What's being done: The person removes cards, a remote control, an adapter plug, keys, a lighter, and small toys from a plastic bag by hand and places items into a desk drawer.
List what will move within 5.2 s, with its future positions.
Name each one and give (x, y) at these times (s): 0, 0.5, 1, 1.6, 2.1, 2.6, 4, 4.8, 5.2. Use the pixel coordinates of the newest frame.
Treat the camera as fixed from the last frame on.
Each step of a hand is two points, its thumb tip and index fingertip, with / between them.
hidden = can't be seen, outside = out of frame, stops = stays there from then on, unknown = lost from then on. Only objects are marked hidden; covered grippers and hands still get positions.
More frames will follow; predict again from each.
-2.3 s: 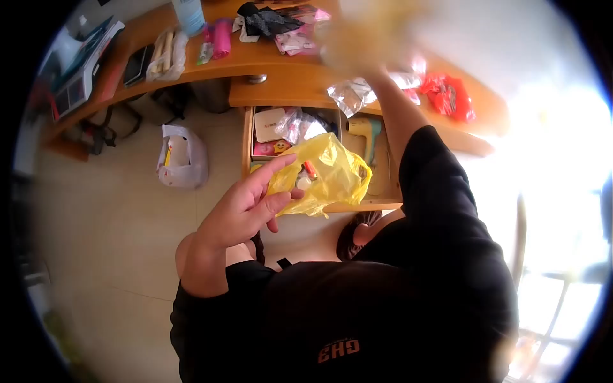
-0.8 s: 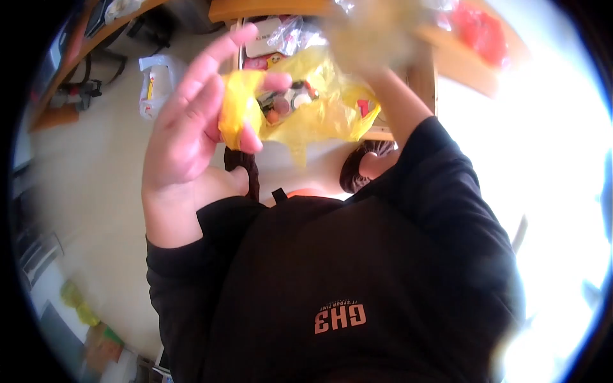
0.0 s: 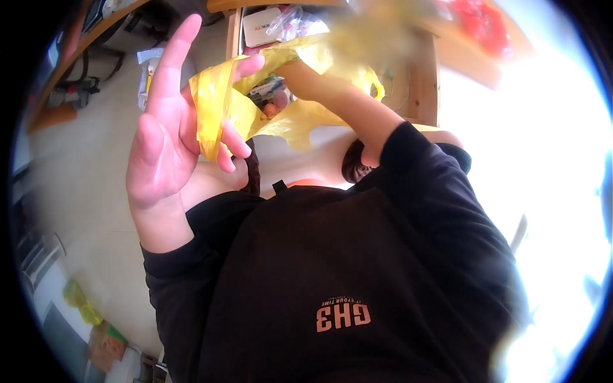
yellow plastic bag: (273, 101) (251, 100) (290, 117) (320, 115) (329, 106) (330, 109) (315, 104) (321, 73) (271, 42)
white and blue bank card: hidden hidden (272, 75) (365, 73) (376, 76) (389, 47) hidden hidden hidden
red card: hidden hidden hidden (362, 103) (371, 98) (374, 84) (362, 83) hidden hidden
left hand: (128, 120)/(199, 23) (129, 122)/(185, 37) (184, 95)/(213, 46) (349, 95)/(347, 90) (371, 95)/(363, 82) (370, 97)/(363, 83) (361, 97)/(356, 84) (206, 97)/(182, 68) (218, 110)/(198, 73)
right hand: (281, 81)/(276, 69) (277, 81)/(273, 75) (288, 78)/(286, 73) (390, 76)/(372, 64) (404, 69)/(383, 54) (411, 59)/(401, 49) (387, 87)/(374, 77) (366, 45)/(365, 44) (350, 17)/(355, 19)

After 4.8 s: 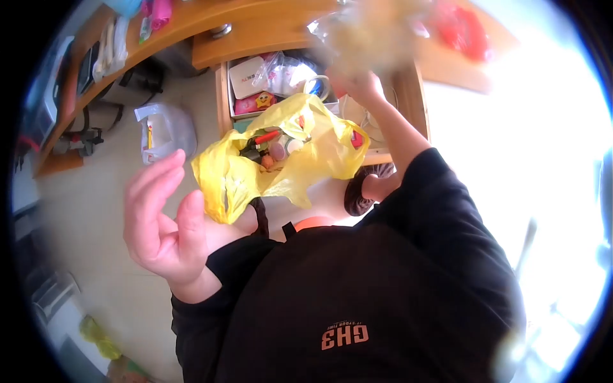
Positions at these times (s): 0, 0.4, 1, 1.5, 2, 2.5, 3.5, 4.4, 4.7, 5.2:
yellow plastic bag: (285, 153) (244, 122) (238, 114) (236, 129) (257, 180) (254, 202) (288, 170) (315, 155) (312, 186) (299, 188)
purple round item in clear wrapper: hidden hidden hidden hidden hidden hidden (307, 195) (316, 182) (314, 247) (310, 368)
left hand: (197, 189)/(173, 169) (210, 192)/(189, 158) (211, 211)/(196, 150) (232, 246)/(194, 133) (174, 257)/(174, 133) (179, 288)/(172, 149) (282, 210)/(279, 172) (302, 195)/(295, 159) (247, 194)/(229, 134) (210, 198)/(205, 133)
right hand: (345, 83)/(344, 82) (327, 56)/(332, 56) (321, 51)/(325, 51) (324, 70)/(321, 61) (295, 172)/(280, 174) (272, 144)/(265, 135) (319, 178)/(309, 181) (326, 182)/(320, 178) (376, 144)/(373, 134) (326, 282)/(303, 299)

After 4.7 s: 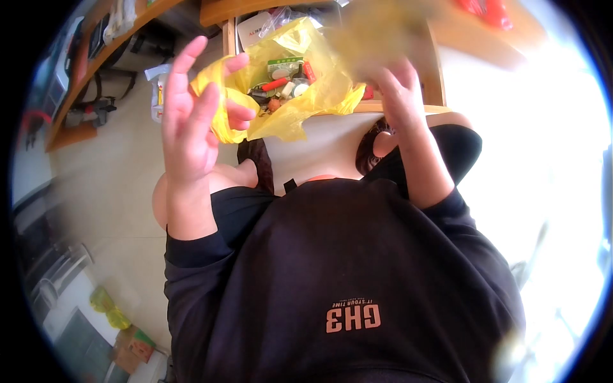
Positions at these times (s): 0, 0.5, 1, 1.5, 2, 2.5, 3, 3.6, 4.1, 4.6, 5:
yellow plastic bag: (287, 86) (275, 92) (262, 93) (245, 80) (246, 68) (299, 88) (321, 86) stops
purple round item in clear wrapper: (286, 153) (261, 312) (298, 258) hidden hidden hidden hidden hidden hidden hidden hidden
green and white card: (284, 67) (284, 67) (284, 67) (284, 67) (265, 65) (307, 61) (330, 53) stops
left hand: (210, 82)/(206, 41) (175, 87)/(185, 43) (167, 95)/(176, 51) (172, 81)/(182, 39) (197, 61)/(204, 30) (250, 56)/(261, 50) (278, 50)/(286, 46) stops
right hand: (371, 66)/(368, 57) (300, 201)/(266, 216) (301, 220)/(271, 241) (291, 77)/(286, 67) (279, 56)/(288, 52) (334, 45)/(322, 40) (366, 40)/(348, 37) (375, 40)/(348, 33) stops

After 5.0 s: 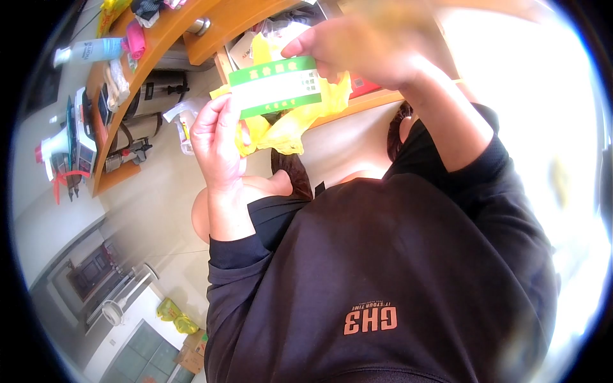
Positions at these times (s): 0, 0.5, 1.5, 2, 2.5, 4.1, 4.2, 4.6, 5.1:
yellow plastic bag: (289, 122) (284, 103) (272, 105) (272, 108) (273, 107) hidden (271, 107) (271, 106) (263, 108)
green and white card: (275, 87) (194, 100) (164, 123) (164, 124) (165, 123) hidden (165, 123) (166, 122) (231, 95)
left hand: (230, 105)/(237, 96) (216, 101)/(220, 91) (202, 106)/(203, 100) stops
right hand: (322, 49)/(288, 55) (314, 40)/(286, 41) (306, 55)/(284, 56) (305, 57)/(286, 58) unknown

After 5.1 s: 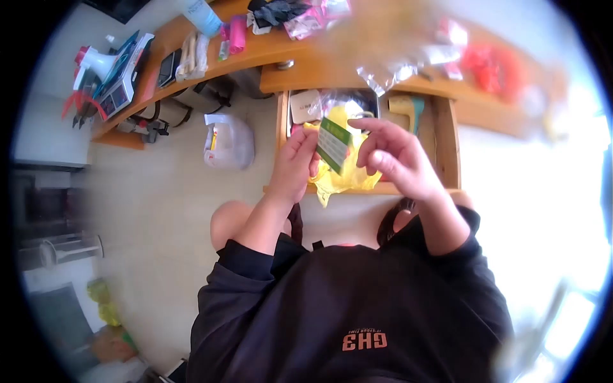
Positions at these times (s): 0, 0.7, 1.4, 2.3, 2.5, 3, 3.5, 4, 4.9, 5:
yellow plastic bag: (343, 165) (283, 163) (271, 172) (308, 164) (308, 162) (304, 163) (318, 180) (322, 184) (336, 163) (339, 164)
green and white card: (333, 145) (269, 63) hidden hidden hidden hidden hidden hidden hidden hidden
small white remote control: hidden hidden hidden hidden hidden (315, 161) (325, 171) (331, 171) (335, 163) (335, 164)
left hand: (313, 136)/(322, 138) (267, 150)/(269, 132) (224, 154)/(228, 126) (249, 169)/(266, 124) (256, 163)/(270, 121) (273, 153)/(265, 120) (315, 178)/(318, 146) (306, 157)/(309, 144) (314, 149)/(318, 141) (315, 149)/(319, 141)
right hand: (368, 155)/(354, 128) (285, 65)/(287, 67) (296, 82)/(289, 89) (325, 142)/(321, 133) (321, 144)/(317, 137) (332, 161)/(325, 154) (344, 176)/(339, 167) (345, 172)/(342, 160) (351, 175)/(341, 158) (352, 175)/(342, 158)

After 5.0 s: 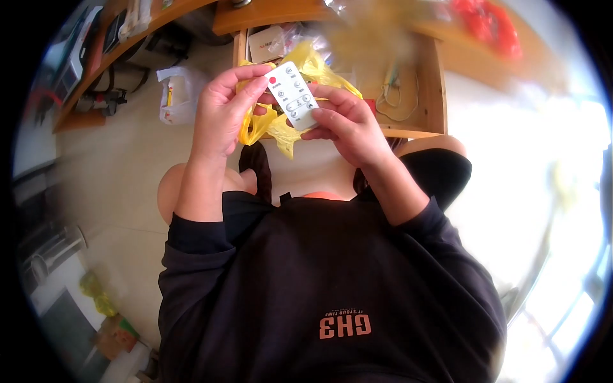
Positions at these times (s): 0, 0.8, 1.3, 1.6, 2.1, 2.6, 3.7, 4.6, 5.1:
yellow plastic bag: (297, 96) (308, 89) (315, 90) (317, 90) (317, 90) (317, 89) (299, 92) (218, 144) (223, 130)
small white remote control: (293, 97) (297, 95) (305, 94) (305, 95) (305, 95) (306, 94) (359, 89) hidden hidden
left hand: (263, 79)/(270, 70) (271, 75)/(277, 67) (279, 72)/(283, 64) (278, 73)/(284, 64) unknown
right hand: (315, 110)/(302, 90) (316, 113)/(304, 91) (323, 110)/(310, 93) (324, 111)/(310, 92) (326, 110)/(310, 92) (327, 111)/(310, 92) (369, 87)/(363, 74) (379, 72)/(379, 67) (352, 61)/(356, 58)

